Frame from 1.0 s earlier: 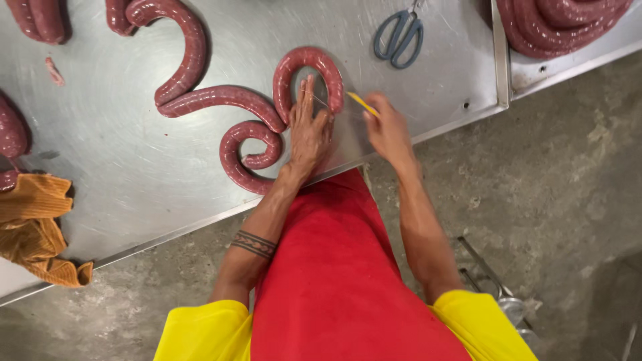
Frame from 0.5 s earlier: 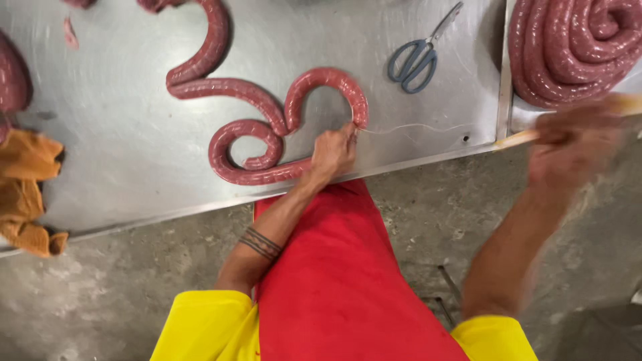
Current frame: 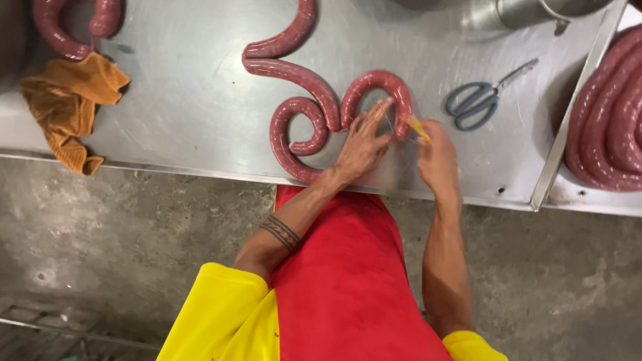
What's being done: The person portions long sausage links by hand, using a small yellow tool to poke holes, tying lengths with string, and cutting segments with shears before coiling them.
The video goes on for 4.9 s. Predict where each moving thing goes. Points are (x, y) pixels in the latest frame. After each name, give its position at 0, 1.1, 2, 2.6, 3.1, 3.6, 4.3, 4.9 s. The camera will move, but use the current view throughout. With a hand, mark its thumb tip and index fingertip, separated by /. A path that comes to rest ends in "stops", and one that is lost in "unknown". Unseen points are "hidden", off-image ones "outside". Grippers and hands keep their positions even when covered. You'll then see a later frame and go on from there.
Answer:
long chain of red sausage links: (313, 83) (272, 72) (342, 70) (376, 27) (364, 35) (366, 50) (331, 55) (349, 38)
yellow netting needle wound with string: (431, 143) (546, 114) (443, 102) (290, 43) (342, 152) (279, 112) (303, 92) (364, 115)
left hand: (382, 138)/(385, 138) (357, 145)/(361, 143) (293, 113)/(291, 124) (274, 117)/(299, 130) (289, 107)/(294, 101) (295, 122)/(296, 118) (262, 125)/(260, 115) (265, 102)/(274, 106)
right hand: (422, 146)/(427, 133) (569, 108)/(556, 97) (412, 110)/(437, 91) (292, 25)/(287, 21) (335, 139)/(335, 130) (267, 110)/(262, 106) (293, 101)/(283, 91) (357, 119)/(356, 110)

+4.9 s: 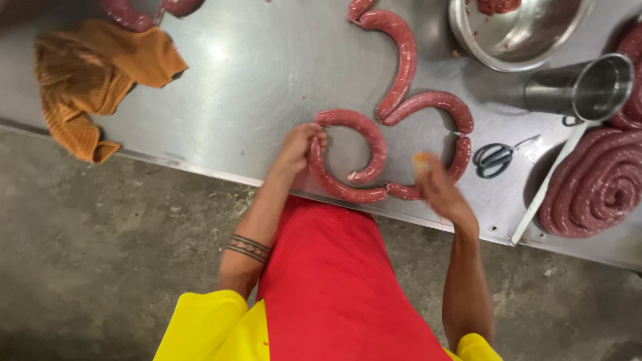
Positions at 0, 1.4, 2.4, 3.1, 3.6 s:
long chain of red sausage links: (416, 102) (431, 111) (419, 116) (425, 118) (427, 131)
yellow netting needle wound with string: (425, 172) (407, 195) (558, 166) (435, 222) (445, 216)
left hand: (315, 127)/(322, 134) (327, 133)/(333, 137) (303, 150)/(307, 142) (428, 209)/(416, 191) (378, 63)/(374, 49)
right hand: (420, 175)/(417, 166) (414, 186)/(410, 180) (519, 144)/(517, 137) (445, 210)/(436, 209) (445, 200)/(437, 202)

